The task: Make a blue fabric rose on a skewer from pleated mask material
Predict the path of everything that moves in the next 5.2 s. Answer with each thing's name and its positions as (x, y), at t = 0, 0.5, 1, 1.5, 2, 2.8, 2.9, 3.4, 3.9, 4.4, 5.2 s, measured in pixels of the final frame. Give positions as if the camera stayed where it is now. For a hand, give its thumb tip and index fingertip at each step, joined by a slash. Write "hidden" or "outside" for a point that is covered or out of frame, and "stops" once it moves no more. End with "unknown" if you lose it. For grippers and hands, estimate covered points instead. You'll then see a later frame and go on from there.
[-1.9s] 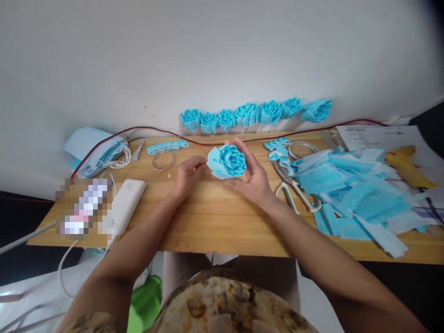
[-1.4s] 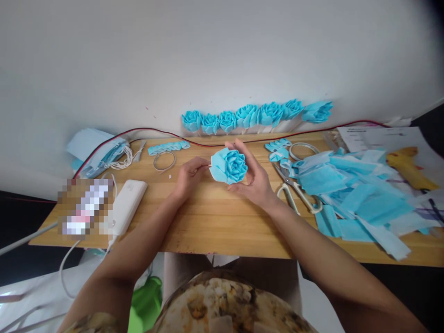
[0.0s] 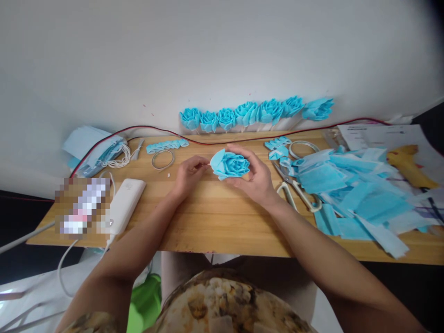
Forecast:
blue fabric rose on a skewer: (230, 165) (227, 163) (227, 163) (231, 163) (229, 161) (233, 161) (234, 161) (222, 154) (200, 142) (203, 138) (212, 152)
single folded blue petal: hidden hidden hidden hidden hidden hidden hidden hidden (238, 162) (238, 162) (242, 151)
left hand: (207, 166)/(209, 167) (206, 165)/(208, 166) (207, 165)/(211, 166) (208, 166)/(212, 167) (208, 165)/(210, 167) (208, 166)/(211, 167) (208, 166)/(211, 166) (204, 161)/(205, 164) (198, 158)/(198, 164) (199, 158)/(203, 162) (202, 161)/(202, 168)
right hand: (221, 181)/(227, 150) (223, 189)/(228, 143) (228, 197)/(235, 135) (224, 185)/(234, 140) (226, 183)/(230, 145) (226, 175)/(234, 145) (226, 174)/(234, 150) (248, 159)/(235, 133) (251, 147)/(247, 139) (240, 164)/(236, 152) (236, 162)/(228, 159)

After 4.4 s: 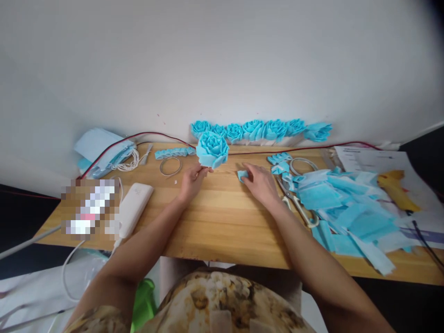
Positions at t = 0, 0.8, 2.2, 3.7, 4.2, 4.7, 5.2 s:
blue fabric rose on a skewer: (212, 151) (220, 164) (226, 174) (244, 166) (244, 163) (246, 166) (245, 171)
single folded blue petal: (243, 175) (247, 165) hidden hidden hidden hidden hidden
left hand: (208, 169)/(210, 173) (209, 172)/(209, 178) (214, 174)/(216, 178) (214, 173)/(212, 174) (213, 172)/(211, 174) (215, 173)/(214, 175) (217, 175)/(216, 176)
right hand: (243, 176)/(241, 165) (242, 175)/(233, 172) (250, 169)/(237, 167) (247, 183)/(248, 152) (253, 179)/(254, 147) (246, 186)/(253, 144) (239, 189)/(248, 151)

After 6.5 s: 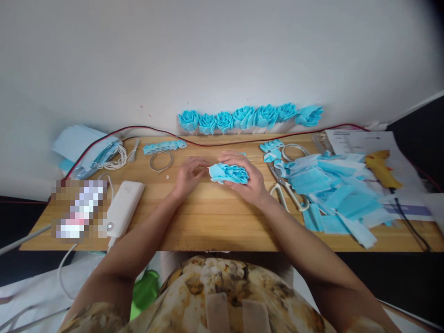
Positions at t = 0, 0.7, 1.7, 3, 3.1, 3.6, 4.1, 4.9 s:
blue fabric rose on a skewer: (228, 173) (223, 170) (216, 166) (230, 171) (231, 171) (226, 165) (228, 171) (225, 169)
right hand: (222, 183)/(223, 166) (220, 196)/(232, 142) (222, 198)/(228, 146) (220, 186)/(228, 162) (221, 185)/(231, 164) (226, 192)/(234, 141) (222, 187)/(226, 157) (227, 205)/(231, 143)

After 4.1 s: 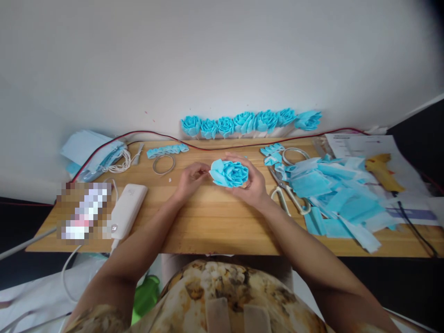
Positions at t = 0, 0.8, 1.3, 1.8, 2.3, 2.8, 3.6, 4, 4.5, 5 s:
right hand: (223, 189)/(227, 161) (228, 208)/(232, 147) (228, 198)/(236, 144) (225, 190)/(226, 167) (225, 198)/(232, 145) (224, 191)/(226, 159) (228, 193)/(235, 145) (226, 188)/(228, 160) (227, 197)/(237, 145) (224, 190)/(226, 160)

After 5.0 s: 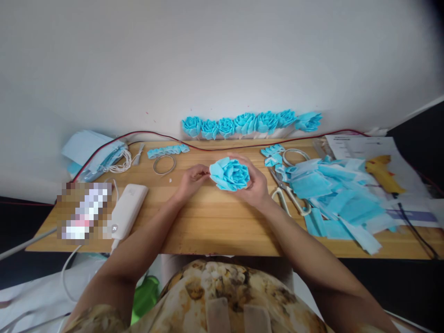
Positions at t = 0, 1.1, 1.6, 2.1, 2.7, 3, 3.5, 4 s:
blue fabric rose on a skewer: (230, 174) (203, 148) (119, 64) (120, 81) (171, 115) (182, 147) (184, 149) (178, 143)
row of folded blue petals: (168, 151) (168, 151) (168, 151) (162, 152) (187, 189) stops
thin metal ring: (164, 164) (164, 164) (164, 164) (164, 164) (185, 210) stops
tiny white scrap: (171, 180) (171, 180) (171, 180) (171, 180) (203, 223) stops
left hand: (214, 175)/(211, 175) (198, 164)/(197, 166) (145, 125)/(148, 124) (127, 132)/(133, 131) (145, 137)/(151, 137) (150, 144)/(155, 148) (153, 147)/(156, 150) (152, 144)/(156, 146)
right hand: (225, 191)/(227, 161) (226, 168)/(219, 168) (200, 168)/(196, 167) (169, 152)/(168, 147) (199, 183)/(196, 174) (209, 168)/(203, 162) (204, 149)/(201, 145) (205, 150)/(200, 145)

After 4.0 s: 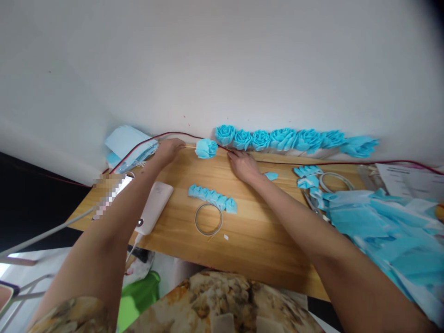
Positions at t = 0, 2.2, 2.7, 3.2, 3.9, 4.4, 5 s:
blue fabric rose on a skewer: (206, 148) (213, 150) (214, 151) (214, 152) (214, 152) (202, 144) (199, 120)
left hand: (183, 145)/(185, 148) (204, 148)/(206, 149) unknown
right hand: (232, 159)/(227, 153) (230, 161)/(225, 154) (247, 228)/(232, 220) (275, 254)/(263, 244) (270, 247)/(259, 240) stops

